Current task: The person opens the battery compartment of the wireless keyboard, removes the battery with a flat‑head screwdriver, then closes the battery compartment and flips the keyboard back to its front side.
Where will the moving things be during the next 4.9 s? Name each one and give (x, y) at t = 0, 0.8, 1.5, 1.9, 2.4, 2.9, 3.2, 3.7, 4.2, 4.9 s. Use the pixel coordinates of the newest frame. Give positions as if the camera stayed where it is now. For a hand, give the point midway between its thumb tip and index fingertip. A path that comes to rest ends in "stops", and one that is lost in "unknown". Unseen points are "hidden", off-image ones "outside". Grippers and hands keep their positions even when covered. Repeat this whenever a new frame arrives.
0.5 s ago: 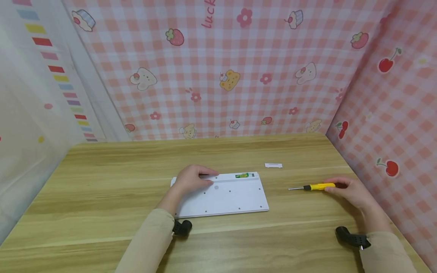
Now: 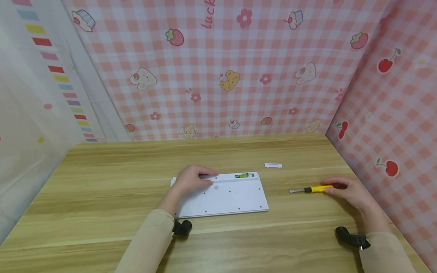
green battery: (242, 176) (242, 176) (242, 176) (242, 176) (242, 176) (243, 175) (245, 168) (233, 153) (231, 156) (232, 160)
right hand: (319, 183) (283, 170) (245, 172) (242, 172) (241, 173) (245, 172) (245, 164) (234, 151) (232, 154) (232, 157)

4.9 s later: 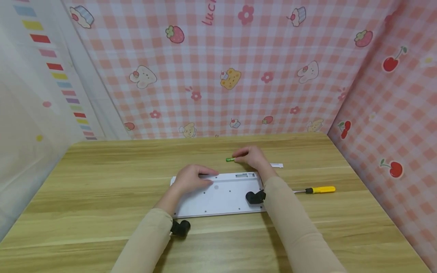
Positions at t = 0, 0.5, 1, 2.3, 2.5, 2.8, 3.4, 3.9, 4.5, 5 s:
white battery cover: (276, 165) (276, 165) (276, 165) (274, 165) (274, 165) (275, 165) (264, 164) (245, 173) stops
right hand: (232, 157) (233, 155) (256, 154) (269, 163) (270, 163) (271, 163) (261, 161) (244, 169) (243, 171) (243, 175)

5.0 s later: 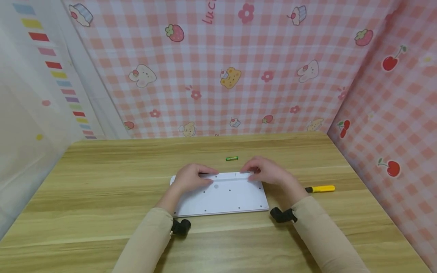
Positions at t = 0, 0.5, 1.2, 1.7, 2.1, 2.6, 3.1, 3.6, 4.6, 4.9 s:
white wireless keyboard: (219, 193) (219, 193) (219, 193) (219, 193) (219, 193) (218, 193) (219, 189) (228, 172) (236, 156) (237, 154)
left hand: (215, 175) (215, 175) (219, 175) (237, 187) (250, 189) (257, 190) (261, 184) (261, 158) (236, 131) (229, 129)
right hand: (243, 174) (242, 174) (246, 173) (254, 174) (259, 175) (271, 167) (278, 161) (265, 164) (246, 169) (248, 169)

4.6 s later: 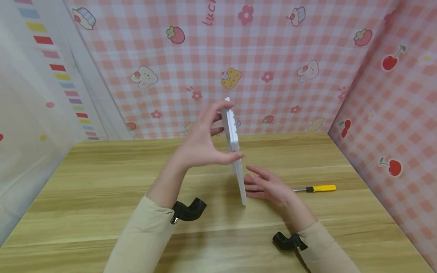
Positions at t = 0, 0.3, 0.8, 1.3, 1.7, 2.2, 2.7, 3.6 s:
white wireless keyboard: (236, 155) (238, 153) (239, 148) (243, 150) (239, 158) (228, 180) (218, 187) hidden
left hand: (236, 130) (229, 128) (214, 129) (208, 140) (201, 154) (187, 181) (178, 187) unknown
right hand: (247, 169) (248, 169) (263, 161) (279, 154) (279, 155) (267, 168) (259, 179) unknown

